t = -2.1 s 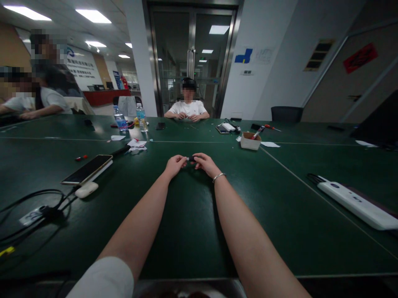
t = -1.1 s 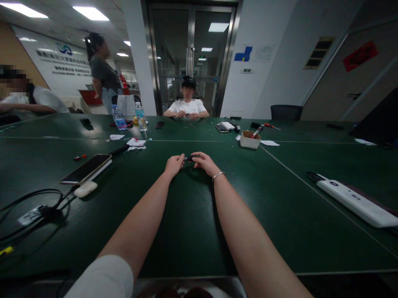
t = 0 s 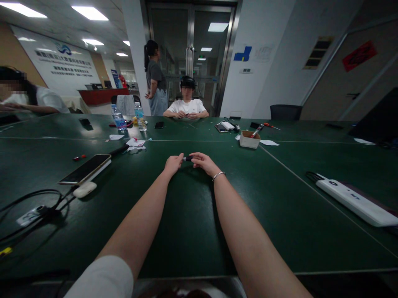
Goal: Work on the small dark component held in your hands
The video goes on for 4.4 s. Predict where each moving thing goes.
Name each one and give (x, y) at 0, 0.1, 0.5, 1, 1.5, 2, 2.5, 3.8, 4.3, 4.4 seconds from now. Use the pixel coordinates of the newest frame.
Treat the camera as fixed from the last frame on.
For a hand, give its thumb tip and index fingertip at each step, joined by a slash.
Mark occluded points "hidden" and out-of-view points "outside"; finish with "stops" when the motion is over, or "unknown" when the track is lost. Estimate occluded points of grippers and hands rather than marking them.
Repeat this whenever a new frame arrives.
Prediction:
left hand: (183, 154)/(181, 164) (183, 154)/(182, 164) (185, 154)/(185, 156) stops

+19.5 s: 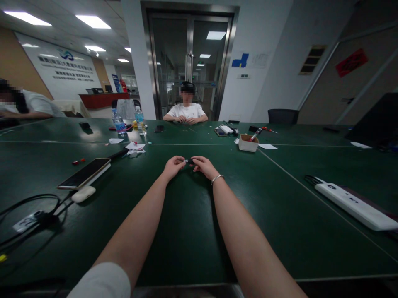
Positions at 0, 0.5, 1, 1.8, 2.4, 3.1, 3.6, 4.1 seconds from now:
left hand: (187, 162)/(184, 160) (184, 159)/(184, 169) (180, 156)/(180, 167) (181, 157)/(181, 168) (181, 157)/(183, 168) (186, 160)/(185, 164) (182, 156)/(184, 167) (185, 158)/(185, 165)

